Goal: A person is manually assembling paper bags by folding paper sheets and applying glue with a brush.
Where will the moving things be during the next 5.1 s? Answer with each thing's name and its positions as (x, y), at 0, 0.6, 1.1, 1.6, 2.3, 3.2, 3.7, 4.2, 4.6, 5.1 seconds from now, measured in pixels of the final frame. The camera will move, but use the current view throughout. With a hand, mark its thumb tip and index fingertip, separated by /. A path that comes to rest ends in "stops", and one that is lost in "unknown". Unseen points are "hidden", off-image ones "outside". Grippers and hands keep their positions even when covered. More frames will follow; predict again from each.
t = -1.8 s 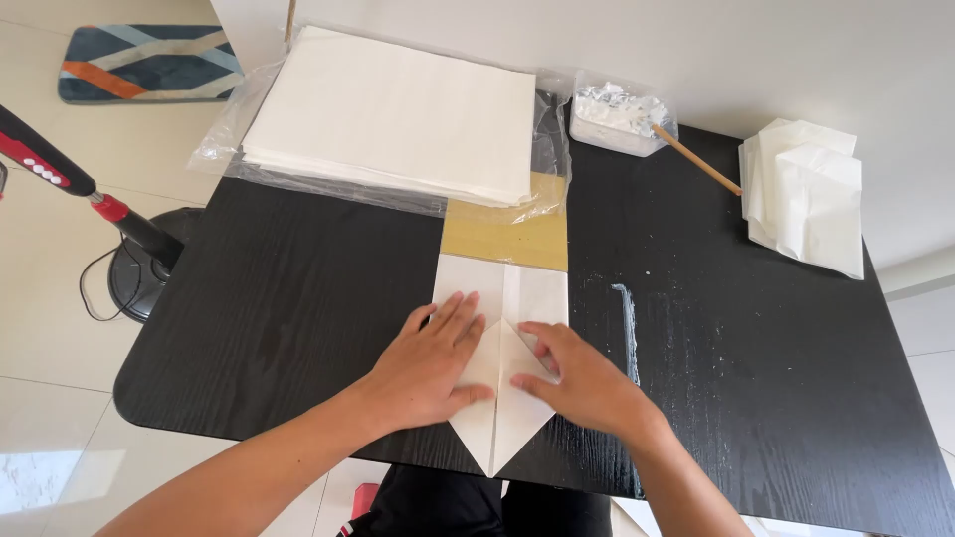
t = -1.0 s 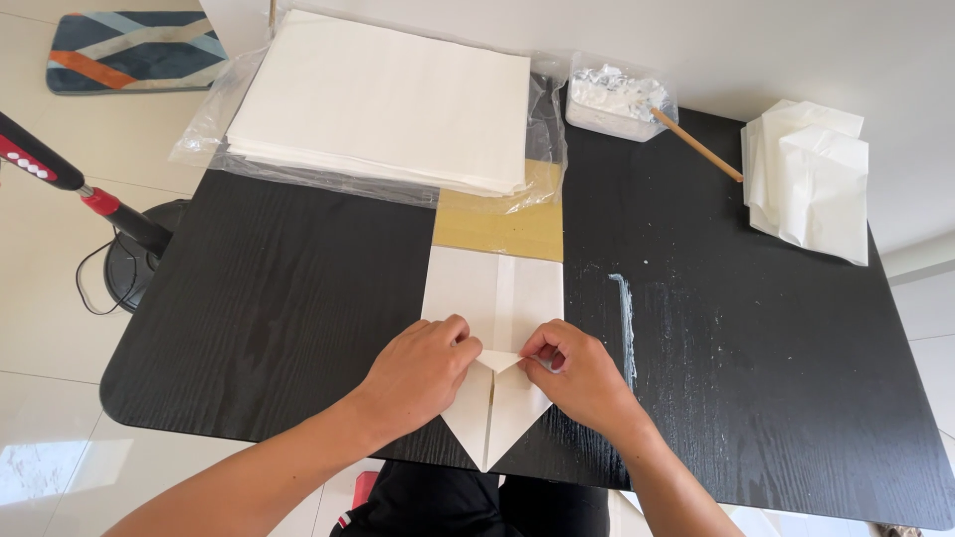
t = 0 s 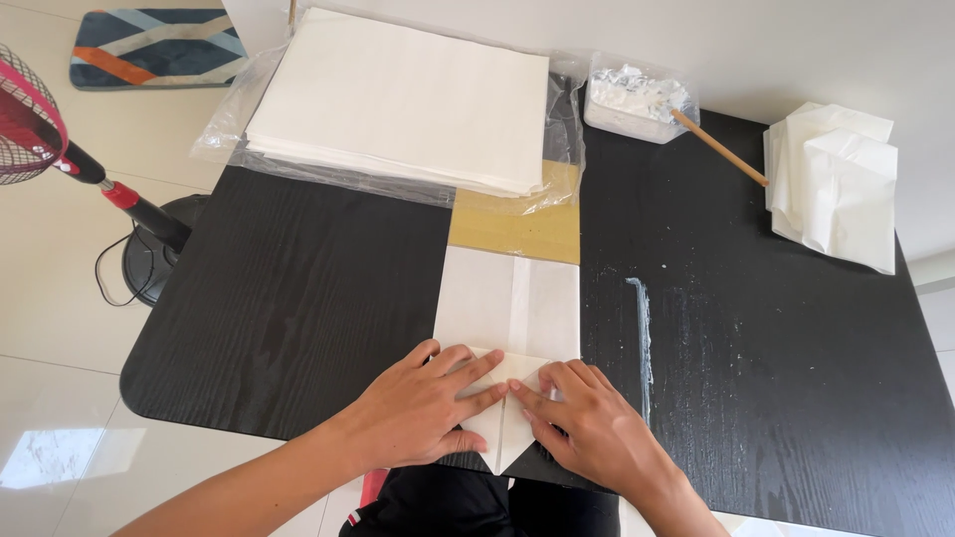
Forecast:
white folded paper bag: (507, 354) (506, 354) (499, 381) (498, 383) (499, 382) (502, 378) (510, 361) (529, 342) stops
wooden-handled glue brush: (718, 146) (718, 146) (718, 146) (718, 146) (718, 146) (718, 146) (718, 146) (722, 140) (795, 110) (787, 116)
yellow template board: (516, 222) (516, 222) (512, 242) (512, 243) (517, 232) stops
left hand: (485, 447)/(507, 384) (493, 481)/(502, 400) (464, 486)/(488, 469) (472, 455)/(491, 416) (466, 454)/(485, 411) (478, 488)/(482, 358) (462, 437)/(505, 332) (526, 376)/(518, 335) (531, 361)/(503, 358) (538, 345)/(522, 352)
right hand: (531, 413)/(509, 386) (503, 479)/(511, 413) (512, 486)/(498, 471) (510, 467)/(507, 453) (520, 467)/(524, 446) (516, 461)/(518, 403) (566, 449)/(555, 375) (696, 154)/(711, 127) (799, 104)/(783, 108) (845, 101)/(810, 112)

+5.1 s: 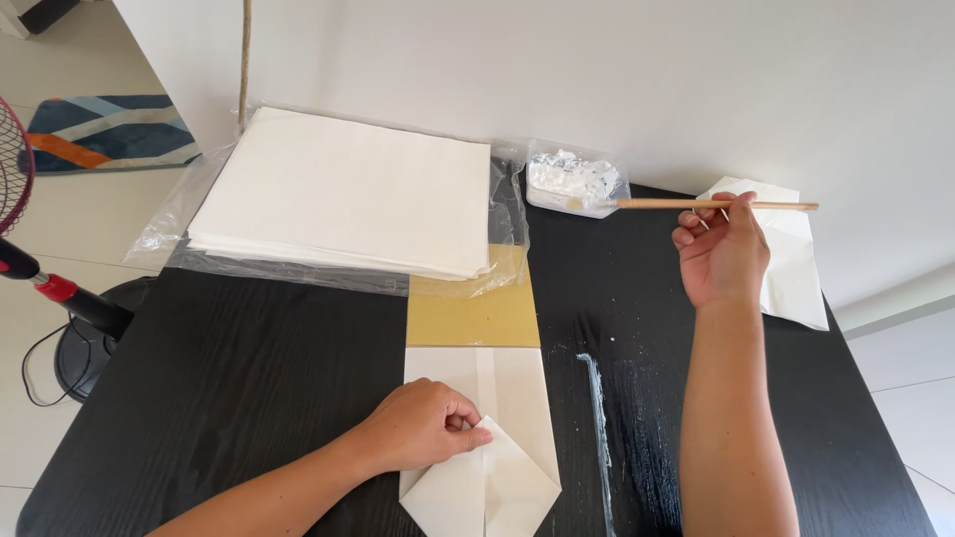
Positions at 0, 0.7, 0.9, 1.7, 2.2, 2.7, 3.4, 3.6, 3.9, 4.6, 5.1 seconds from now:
wooden-handled glue brush: (698, 204) (602, 293) (546, 312) (524, 319) (520, 324) (521, 327) (548, 303) (567, 300) (537, 310) (528, 317) (549, 314)
left hand: (490, 438)/(475, 447) (462, 451)/(441, 450) (453, 452)/(444, 449) (448, 442)/(437, 452) stops
right hand: (747, 189)/(719, 199) (560, 347)/(540, 372) (513, 394)/(505, 377) (484, 401)/(488, 382) (485, 401)/(485, 383) (487, 406)/(488, 386) (502, 374)/(505, 357) (516, 376)/(522, 352) (494, 381)/(497, 363) (497, 401)/(496, 383) (511, 395)/(503, 383)

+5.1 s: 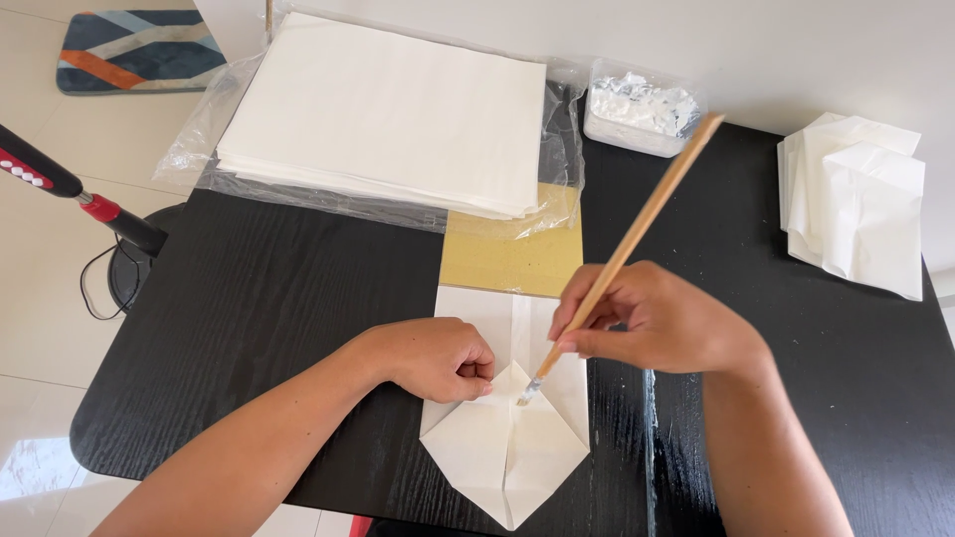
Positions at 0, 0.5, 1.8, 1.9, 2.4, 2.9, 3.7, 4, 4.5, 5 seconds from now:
wooden-handled glue brush: (621, 258) (603, 259) (604, 277) (620, 269) (603, 282) (625, 270) (592, 279) (624, 275) (588, 282) (601, 272)
right hand: (564, 346)/(556, 332) (554, 349)/(550, 332) (562, 360)/(559, 349) (575, 353)/(569, 345) (562, 364)/(556, 355) (575, 355)/(568, 345) (554, 355)/(551, 344) (560, 367)/(552, 353) (542, 361)/(537, 348) (536, 346)/(532, 333)

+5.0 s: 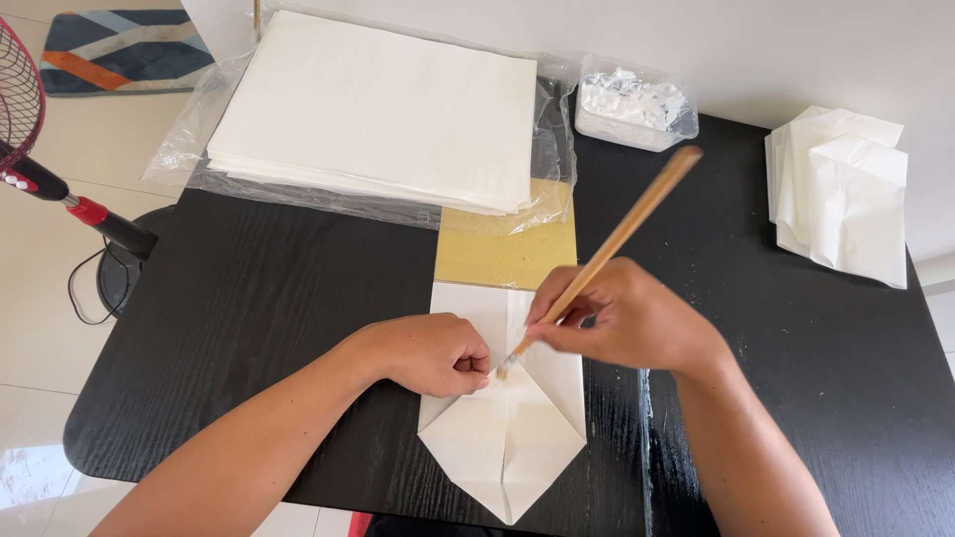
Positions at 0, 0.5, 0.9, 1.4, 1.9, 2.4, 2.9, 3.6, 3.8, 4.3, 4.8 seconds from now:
wooden-handled glue brush: (597, 264) (619, 258) (609, 272) (586, 278) (589, 275) (571, 279) (604, 254) (609, 251) (591, 278) (575, 287) (584, 273)
left hand: (480, 384)/(467, 391) (462, 407)/(458, 397) (461, 412)/(451, 407) (452, 418)/(439, 411) stops
right hand: (533, 338)/(529, 325) (541, 342)/(534, 324) (529, 358)/(527, 337) (514, 353)/(512, 332) (521, 348)/(522, 334) (514, 343)/(511, 333) (537, 322)/(540, 314) (541, 314)/(541, 308) (540, 347)/(537, 337) (532, 353)/(536, 350) (535, 341)/(533, 346)

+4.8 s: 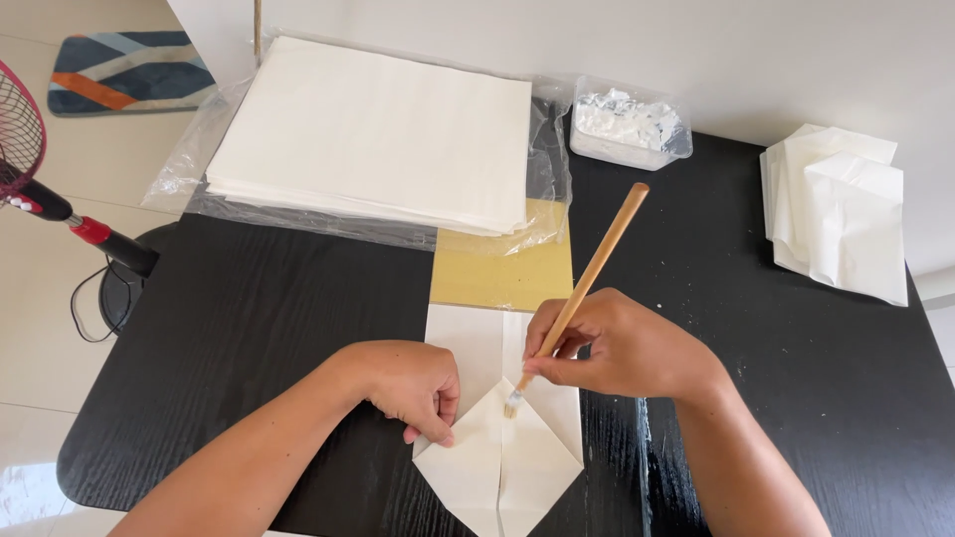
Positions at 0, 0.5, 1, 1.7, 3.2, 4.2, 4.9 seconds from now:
wooden-handled glue brush: (576, 300) (608, 288) (611, 294) (624, 282) (572, 298) (610, 279) (706, 232)
right hand: (528, 370)/(525, 374) (559, 367)/(551, 361) (571, 381)/(557, 376) (562, 374)/(555, 366) (525, 379)/(518, 368) (529, 360)/(525, 344) (575, 294)/(583, 280)

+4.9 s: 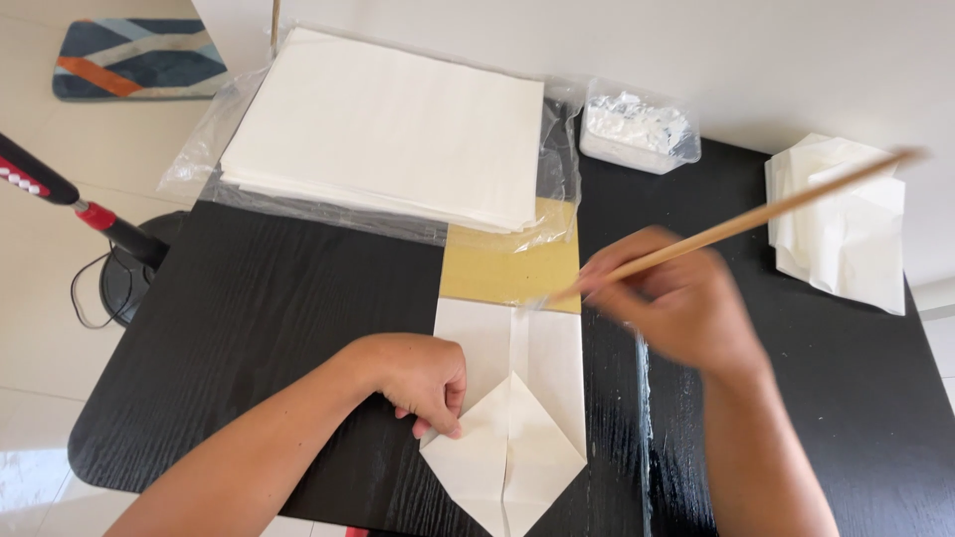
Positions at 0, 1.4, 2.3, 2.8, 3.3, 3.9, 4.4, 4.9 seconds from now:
wooden-handled glue brush: (721, 231) (697, 181) stops
left hand: (452, 431)/(440, 429) (463, 440)/(443, 434) (474, 435)/(482, 413) (472, 420)/(483, 395) (470, 430)/(482, 406) (468, 462)/(495, 442) (470, 479)/(515, 453) outside/(514, 464)
right hand: (587, 289)/(596, 276) (560, 459)/(560, 386) (540, 475)/(527, 431) (547, 434)/(535, 398) (529, 429)/(530, 407) (555, 480)/(523, 454) (555, 489)/(512, 453) outside/(509, 464)

